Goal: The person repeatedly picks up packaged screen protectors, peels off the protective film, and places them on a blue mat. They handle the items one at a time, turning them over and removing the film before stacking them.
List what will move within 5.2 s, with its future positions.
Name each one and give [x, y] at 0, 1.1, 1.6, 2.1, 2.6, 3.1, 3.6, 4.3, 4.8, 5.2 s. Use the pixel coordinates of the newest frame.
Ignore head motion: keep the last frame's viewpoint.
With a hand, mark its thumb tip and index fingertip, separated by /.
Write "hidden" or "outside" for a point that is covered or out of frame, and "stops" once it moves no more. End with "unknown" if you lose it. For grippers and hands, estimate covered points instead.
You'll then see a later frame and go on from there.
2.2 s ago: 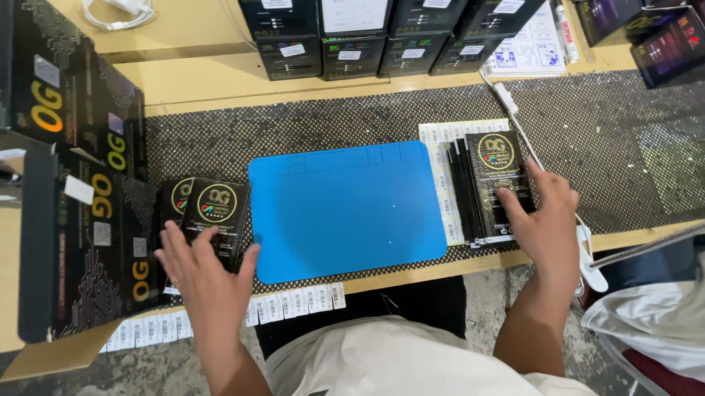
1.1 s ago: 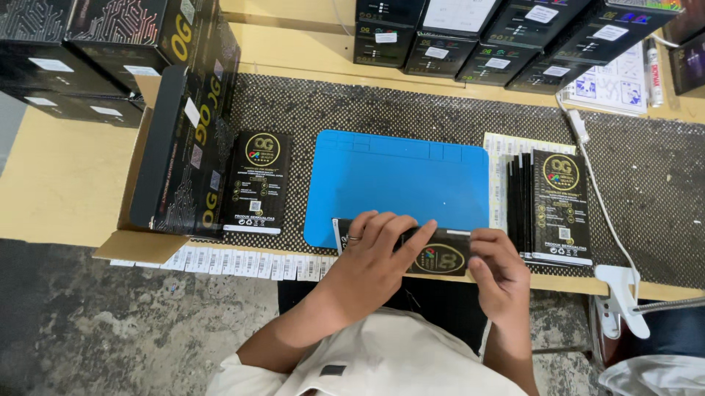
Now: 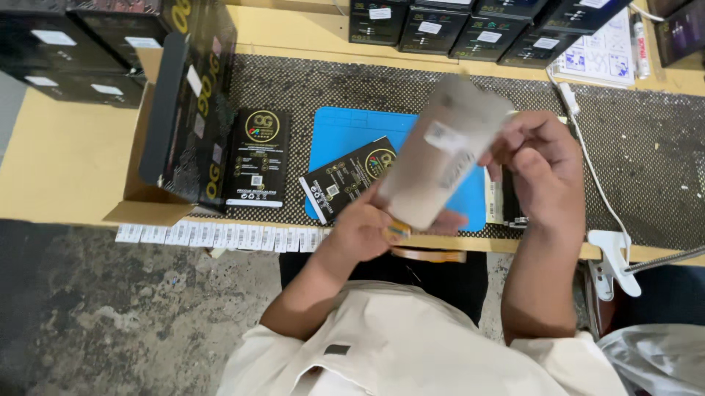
phone screen with orange flex cable: [443, 154] [401, 109] [367, 90] [364, 85] [405, 101] [411, 119] [429, 131] [441, 187] [444, 198] [425, 174]
clear printed protective film: hidden hidden hidden hidden hidden hidden hidden [441, 187] [444, 198] [415, 180]
left hand: [394, 224]/[431, 161] [389, 216]/[404, 130] [370, 175]/[378, 115] [369, 158]/[371, 102] [394, 187]/[405, 129] [412, 226]/[407, 146] [409, 192]/[415, 145] [404, 227]/[409, 221] [410, 247]/[407, 234] [410, 237]/[403, 224]
right hand: [523, 155]/[505, 131] [438, 201]/[425, 211] [387, 232]/[384, 228] [407, 261]/[400, 254] [416, 231]/[416, 219] [423, 223]/[419, 216] [427, 182]/[456, 127] [460, 202]/[461, 186] [512, 168]/[520, 161] [426, 187]/[431, 188]

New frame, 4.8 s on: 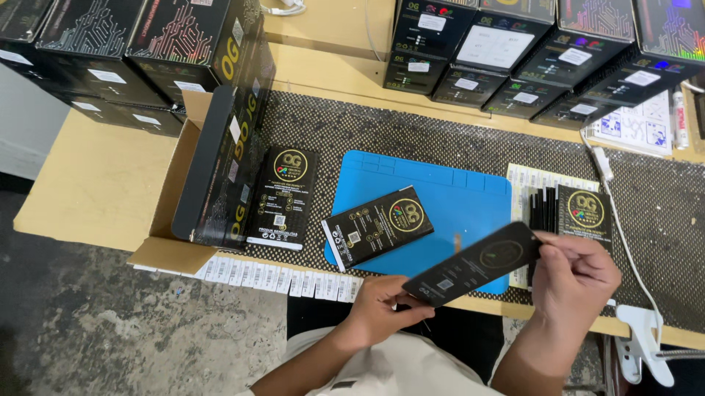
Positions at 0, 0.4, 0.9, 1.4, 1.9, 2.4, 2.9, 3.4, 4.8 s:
phone screen with orange flex cable: [471, 264] [453, 236] [410, 212] [463, 249] [473, 254] [466, 259] [459, 261] [462, 264] [458, 276]
clear printed protective film: [471, 264] [444, 245] [421, 308] [469, 325] [464, 329] [454, 336] [449, 334] [462, 322] [458, 277]
left hand: [433, 313]/[430, 298] [433, 300]/[426, 285] [389, 275]/[363, 282] [403, 295]/[408, 268] [405, 289]/[406, 253] [394, 286]/[397, 250] [389, 288]/[391, 254] [399, 288]/[403, 254] [391, 293]/[396, 264]
right hand: [546, 242]/[555, 236] [455, 253]/[460, 257] [493, 356]/[492, 348] [558, 326]/[552, 320] [544, 335]/[540, 331] [534, 351]/[533, 341] [527, 348]/[528, 340] [532, 337]/[533, 333] [527, 298]/[538, 292]

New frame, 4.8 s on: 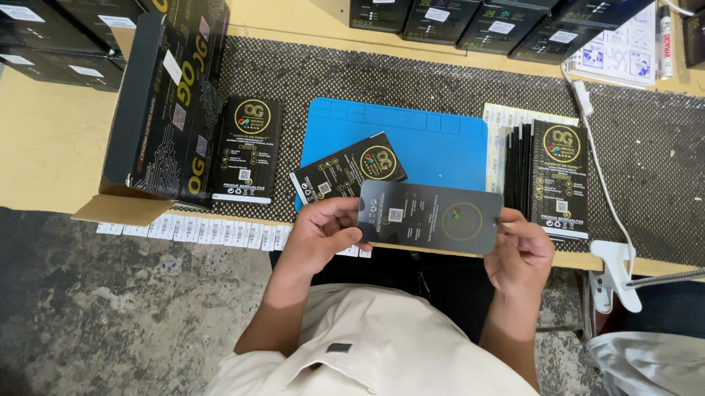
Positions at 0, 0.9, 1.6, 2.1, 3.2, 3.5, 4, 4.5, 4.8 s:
phone screen with orange flex cable: [430, 217] [427, 237] [417, 238] [417, 229] [391, 195] [401, 168] [417, 185] [414, 167] [417, 166]
clear printed protective film: [430, 218] [427, 237] [417, 236] [417, 219] [391, 195] [401, 168] [417, 185] [414, 167] [417, 166]
left hand: [359, 235]/[365, 207] [353, 217]/[372, 206] [351, 212]/[361, 209] [352, 214]/[363, 211] [334, 207]/[344, 197] [369, 225]/[362, 208] [376, 236]/[372, 223] [396, 224]/[385, 196] [395, 222]/[389, 197]
right hand: [500, 236]/[511, 229] [490, 268]/[497, 267] [480, 260]/[485, 257] [488, 211]/[488, 214] [480, 244]/[482, 249] [402, 293]/[396, 232] [491, 182]/[495, 138] [402, 221]/[401, 203] [409, 210]/[406, 217]

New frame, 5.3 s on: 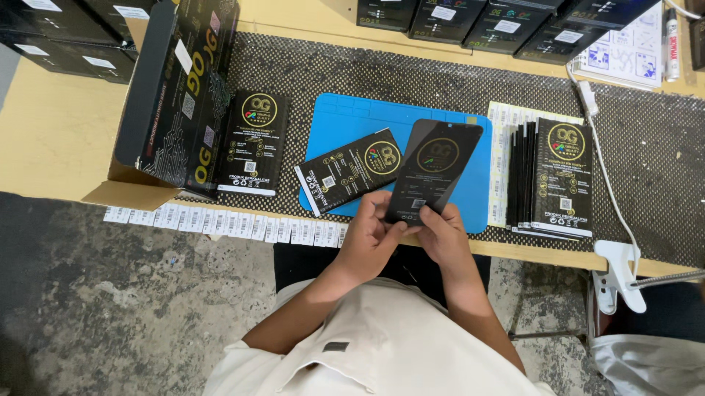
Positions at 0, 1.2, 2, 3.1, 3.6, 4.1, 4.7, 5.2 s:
black OG package sleeve: [350, 172] [350, 172] [350, 172] [350, 172] [350, 172] [350, 172] [378, 188] [428, 198]
phone screen with orange flex cable: [434, 174] [368, 174] [330, 177] [401, 205] [423, 210] [467, 214] [532, 197] [521, 179]
clear printed protective film: [434, 174] hidden hidden hidden [423, 210] [467, 214] [532, 197] [521, 179]
small white barcode sticker: hidden hidden [394, 247] [411, 203] hidden hidden hidden hidden
left hand: [402, 222]/[398, 197] [379, 223]/[392, 192] [331, 247]/[347, 185] [393, 273]/[405, 216] [419, 259]/[420, 195] [411, 201]/[402, 148] [395, 217]/[403, 159] [440, 231]/[441, 158]
right hand: [425, 205]/[408, 207] [368, 245]/[372, 201] [415, 276]/[400, 254] [407, 205]/[486, 143] [426, 261]/[446, 218] [459, 236]/[466, 219] [512, 218]/[526, 195] [495, 209]/[507, 186]

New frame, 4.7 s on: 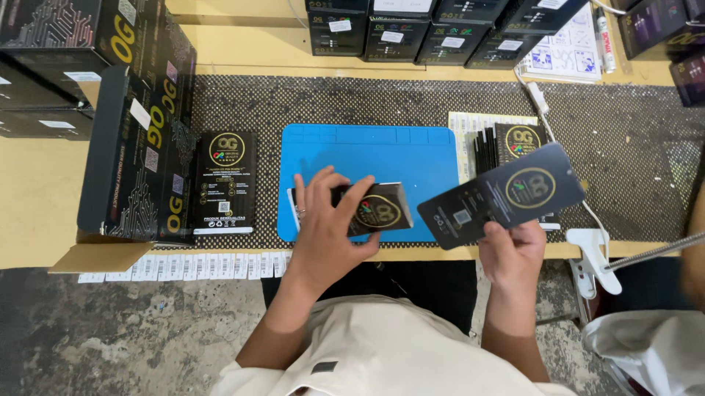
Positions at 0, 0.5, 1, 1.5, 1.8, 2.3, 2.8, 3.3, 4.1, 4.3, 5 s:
black OG package sleeve: [352, 209] [401, 213] [442, 197] [535, 176] [524, 176] [517, 174] [523, 174] stops
phone screen with orange flex cable: [501, 196] [488, 181] hidden hidden hidden hidden hidden hidden hidden hidden hidden
clear printed protective film: [501, 196] [488, 181] hidden hidden hidden hidden hidden hidden hidden hidden hidden
black OG package sleeve: [225, 181] [225, 181] [225, 181] [225, 181] [244, 186] [253, 184] [368, 221] [395, 245] [321, 188] stops
phone screen with orange flex cable: hidden hidden hidden hidden hidden hidden hidden hidden [475, 243] [466, 237] [385, 139]
left hand: [374, 234]/[372, 178] [420, 241]/[408, 173] [432, 246]/[400, 167] [281, 212]/[249, 178] [267, 205]/[246, 177] [275, 207]/[240, 167] [364, 244]/[396, 204] [393, 249]/[439, 248] [394, 239]/[430, 220] [426, 277]/[452, 233] [386, 226]/[379, 147]
right hand: [486, 218]/[495, 195] [468, 213]/[476, 190] [456, 242]/[468, 209] [543, 191]/[565, 172] [532, 192]/[555, 173] [526, 190]/[546, 173] [447, 219]/[437, 220] [434, 258]/[424, 251] [511, 217]/[510, 219] [493, 203]/[492, 207] [382, 218]/[386, 229]

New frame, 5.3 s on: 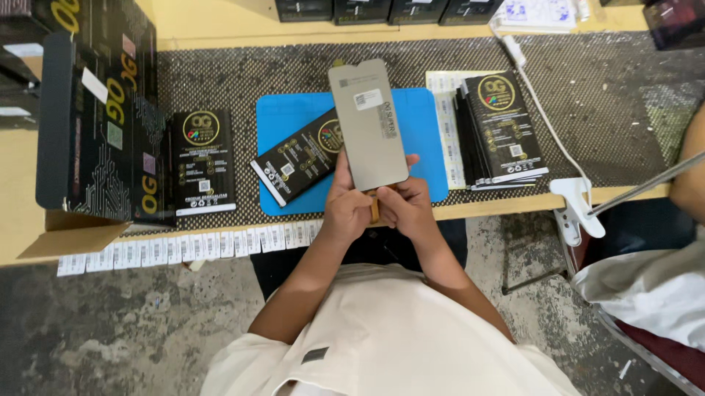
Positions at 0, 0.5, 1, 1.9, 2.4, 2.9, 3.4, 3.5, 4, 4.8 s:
phone screen with orange flex cable: [369, 125] [364, 125] [322, 106] [357, 125] [358, 128] [370, 136] [383, 173] [391, 182] [419, 214] [399, 166]
left hand: [375, 201]/[359, 127] [363, 209]/[356, 132] [339, 190]/[317, 115] [381, 214]/[355, 133] [379, 194]/[359, 135] [379, 205]/[365, 144] [391, 241]/[402, 179] [396, 246]/[411, 184] [402, 277]/[430, 222] [399, 240]/[387, 164]
right hand: [379, 189]/[382, 210] [381, 188]/[379, 217] [362, 236]/[361, 227] [385, 232]/[389, 212] [372, 205]/[418, 142] [392, 210]/[418, 148] [409, 270]/[393, 239] [409, 268]/[396, 244] [443, 194]/[430, 153] [407, 163]/[419, 116]

